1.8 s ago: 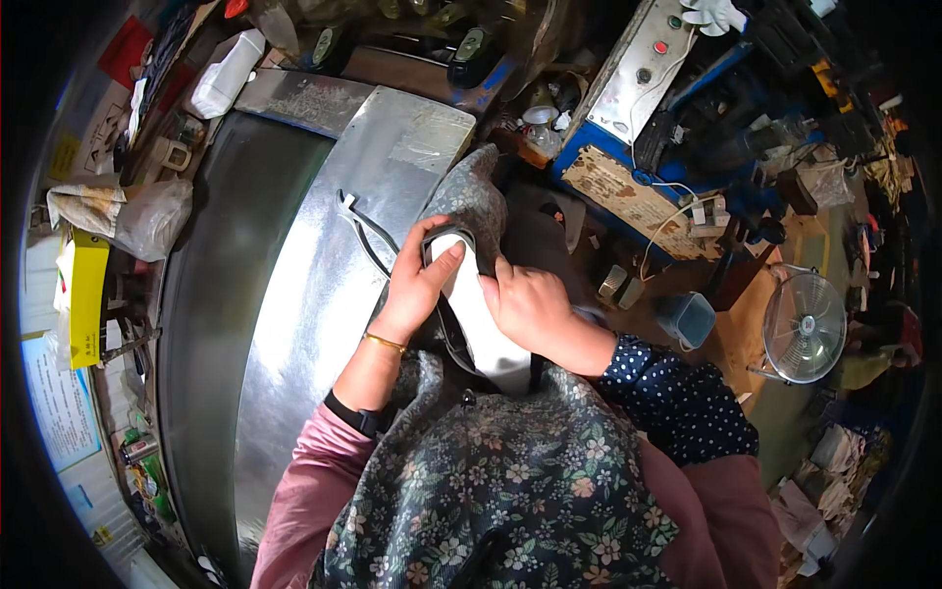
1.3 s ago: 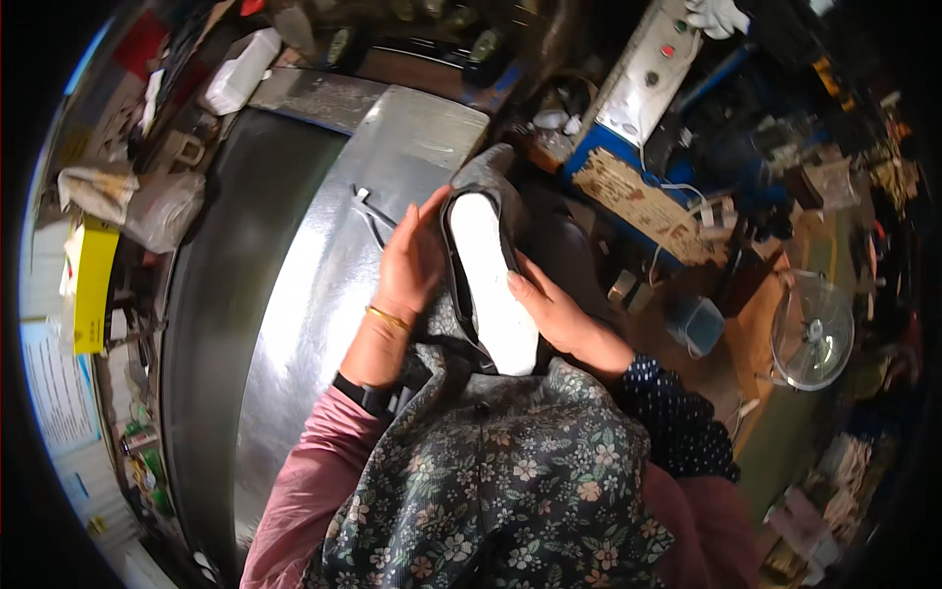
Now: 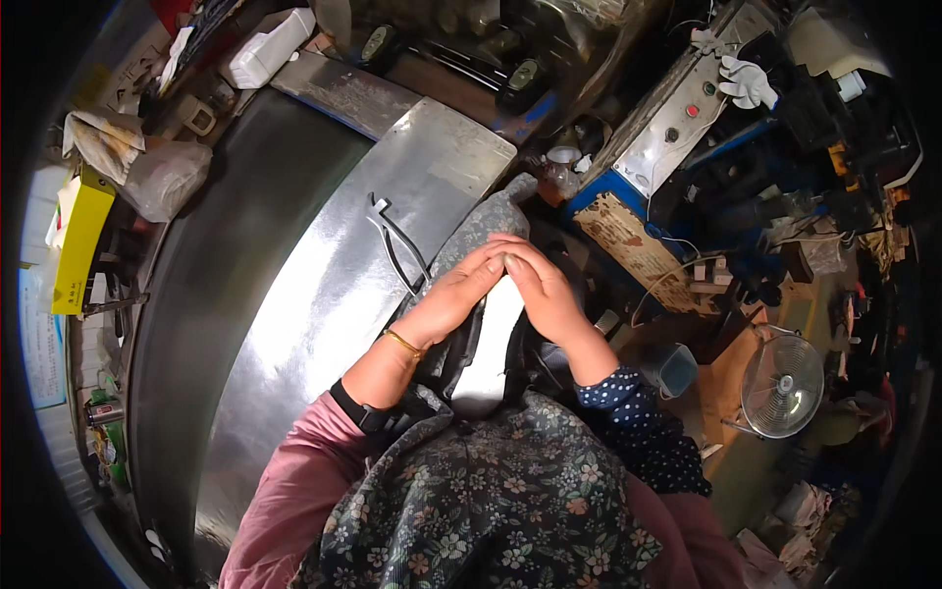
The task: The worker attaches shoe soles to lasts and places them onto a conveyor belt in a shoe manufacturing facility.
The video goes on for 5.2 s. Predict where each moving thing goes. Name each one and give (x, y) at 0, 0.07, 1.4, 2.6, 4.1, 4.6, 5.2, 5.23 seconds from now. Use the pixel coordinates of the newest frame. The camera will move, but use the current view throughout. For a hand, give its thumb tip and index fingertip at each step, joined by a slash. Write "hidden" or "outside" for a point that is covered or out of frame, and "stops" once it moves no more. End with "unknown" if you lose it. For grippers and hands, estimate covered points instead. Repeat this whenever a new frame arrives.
black shoe on a green last with white insole: (489, 331) (488, 334) (509, 277) hidden hidden (391, 55) stops
left hand: (503, 262)/(517, 250) (502, 259)/(518, 248) (383, 254)/(364, 229) (363, 252)/(354, 226) (352, 242)/(345, 223) (351, 265)/(347, 253) stops
right hand: (510, 260)/(492, 243) (507, 259)/(490, 250) (584, 301)/(575, 254) (629, 382)/(633, 369) (715, 298)/(716, 305) (711, 299)/(728, 293) (697, 304)/(704, 309) (696, 304)/(704, 309)

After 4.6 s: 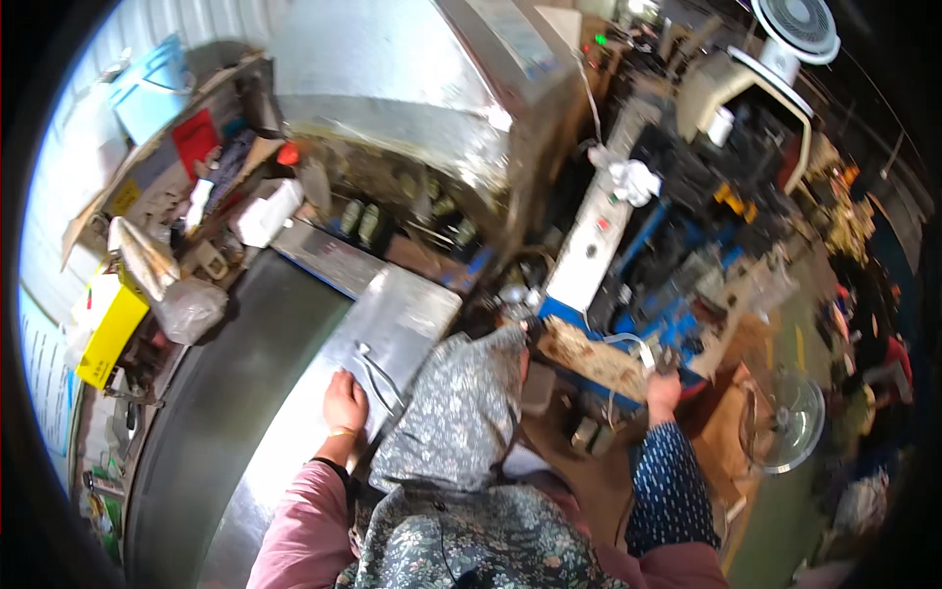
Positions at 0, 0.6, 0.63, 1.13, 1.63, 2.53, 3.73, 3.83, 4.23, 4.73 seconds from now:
black shoe on a green last with white insole: hidden hidden hidden hidden (174, 509) (179, 544) (495, 481) (488, 474) stops
left hand: (351, 389)/(347, 381) (354, 395)/(345, 383) (354, 394)/(345, 381) (357, 392)/(351, 383) (366, 416)/(359, 400) (191, 507)/(192, 505) (464, 441)/(436, 382) (457, 430)/(434, 378) (462, 431)/(437, 385) (470, 429)/(445, 384)
right hand: (648, 365)/(665, 355) (640, 375)/(650, 376) (640, 375)/(650, 377) (652, 372)/(662, 370) (635, 342)/(641, 344) (656, 350)/(651, 352) (453, 421)/(453, 392) (448, 419)/(448, 395) (462, 416)/(466, 392) (473, 406)/(479, 395)

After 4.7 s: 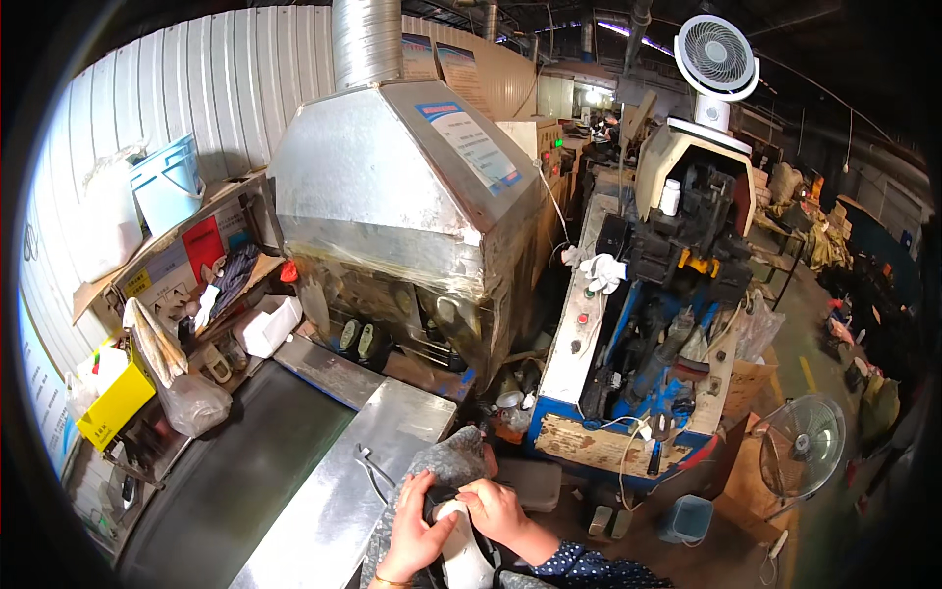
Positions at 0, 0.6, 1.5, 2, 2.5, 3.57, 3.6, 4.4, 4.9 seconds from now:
black shoe on a green last with white insole: (461, 545) (483, 516) (437, 528) (433, 529) (398, 507) (399, 508) (398, 509) (395, 507) (389, 516)
left hand: (456, 519)/(431, 480) (495, 519)/(479, 477) (455, 518)/(424, 473) (440, 519)/(408, 470) outside (321, 551)/(273, 495) (322, 549)/(275, 492) (356, 501)/(314, 452) (448, 518)/(418, 471)
right hand: (459, 499)/(464, 489) (498, 501)/(500, 491) (436, 498)/(432, 483) (426, 499)/(420, 481) (423, 505)/(417, 478) (422, 510)/(415, 481) (422, 511)/(415, 482) (421, 511)/(414, 481) (441, 499)/(432, 479)

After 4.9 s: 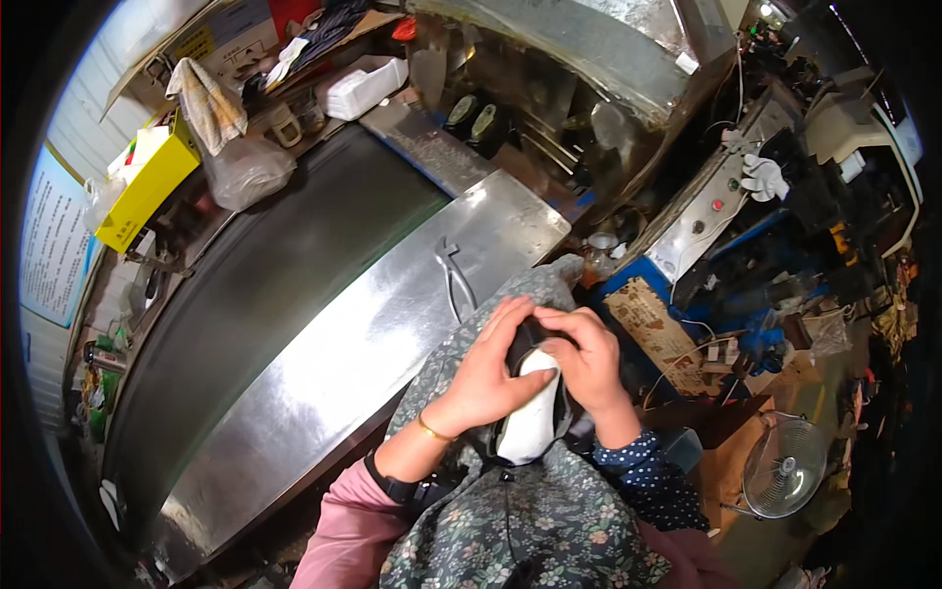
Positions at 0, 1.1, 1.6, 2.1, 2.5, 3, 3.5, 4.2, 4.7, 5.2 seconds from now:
black shoe on a green last with white insole: (530, 395) (520, 405) (530, 404) (525, 392) (504, 383) (518, 378) (532, 401) (525, 392) (507, 401) (435, 388)
left hand: (543, 375)/(531, 304) (521, 359)/(511, 314) (532, 358)/(524, 313) (489, 331)/(499, 311) (493, 328)/(473, 332) (480, 355)/(493, 349) (543, 323)/(555, 316) (551, 364)/(556, 311) (514, 384)/(502, 314) (394, 338)/(375, 325)
right hand: (544, 349)/(547, 321) (533, 374)/(537, 361) (551, 404)/(547, 369) (542, 388)/(546, 349) (518, 384)/(543, 344) (528, 391)/(562, 345) (571, 328)/(550, 303) (556, 339)/(548, 311) (527, 333)/(506, 302) (452, 300)/(461, 285)

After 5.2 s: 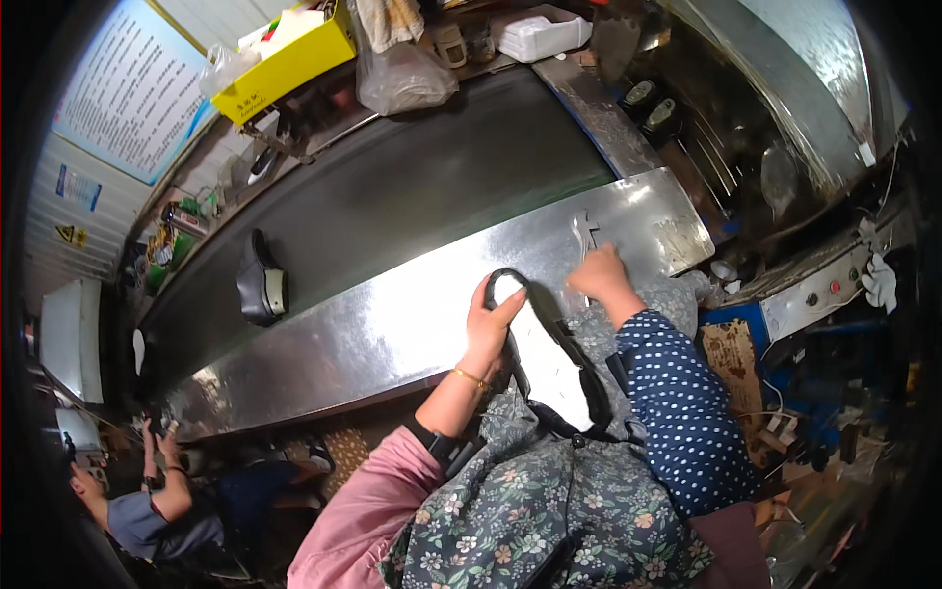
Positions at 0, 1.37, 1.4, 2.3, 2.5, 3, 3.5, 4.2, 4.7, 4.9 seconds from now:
black shoe on a green last with white insole: (545, 358) (556, 348) (553, 351) (604, 443) (625, 450) (638, 459) (652, 464) (631, 430) (637, 428) (609, 392)
metal lasting pliers: (587, 243) (570, 269) (568, 270) (686, 448) (644, 478) (642, 449) (651, 472) (662, 463) (632, 463) (763, 309)
left hand: (526, 297)/(506, 276) (567, 311)/(540, 270) (566, 310)/(539, 270) (543, 462)/(588, 402) (562, 466)/(606, 415) (581, 480)/(609, 425) (592, 498)/(600, 441) (574, 458)/(602, 423) (579, 461)/(602, 426) (530, 452)/(556, 391)
right hand: (581, 276)/(593, 264) (586, 280)/(594, 299) (584, 284)/(591, 307) (675, 496)/(668, 491) (653, 525)/(643, 518) (634, 493)/(636, 492) (665, 520)/(680, 511) (655, 504)/(654, 507) (643, 506)/(658, 507) (730, 354)/(724, 365)

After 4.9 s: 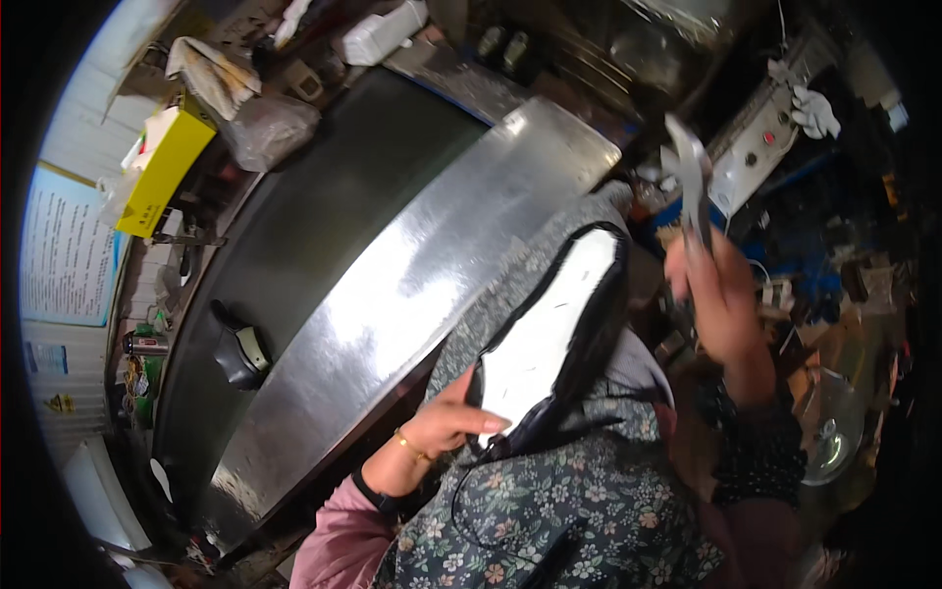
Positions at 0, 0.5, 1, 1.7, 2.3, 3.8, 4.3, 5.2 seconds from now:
black shoe on a green last with white insole: (551, 339) (482, 234) (621, 95) (560, 54) stops
black shoe on a green last with white insole: (241, 349) (241, 349) (241, 349) (241, 349) (252, 322) (616, 344) (611, 352) (566, 338)
metal lasting pliers: (692, 188) (513, 174) stops
left hand: (502, 425)/(514, 354) (427, 338)/(441, 278) (489, 221)/(473, 188) (479, 227)/(468, 202) (259, 332)/(240, 348) (609, 285)/(602, 233) (622, 298)/(615, 252) (553, 273)/(544, 279)
right hand: (673, 250)/(674, 264) (557, 160)/(534, 166) (642, 101)/(642, 104) (561, 141)/(558, 129) (545, 294)/(542, 288) (654, 337)/(650, 327) (631, 331)/(641, 309) (593, 341)/(616, 287)

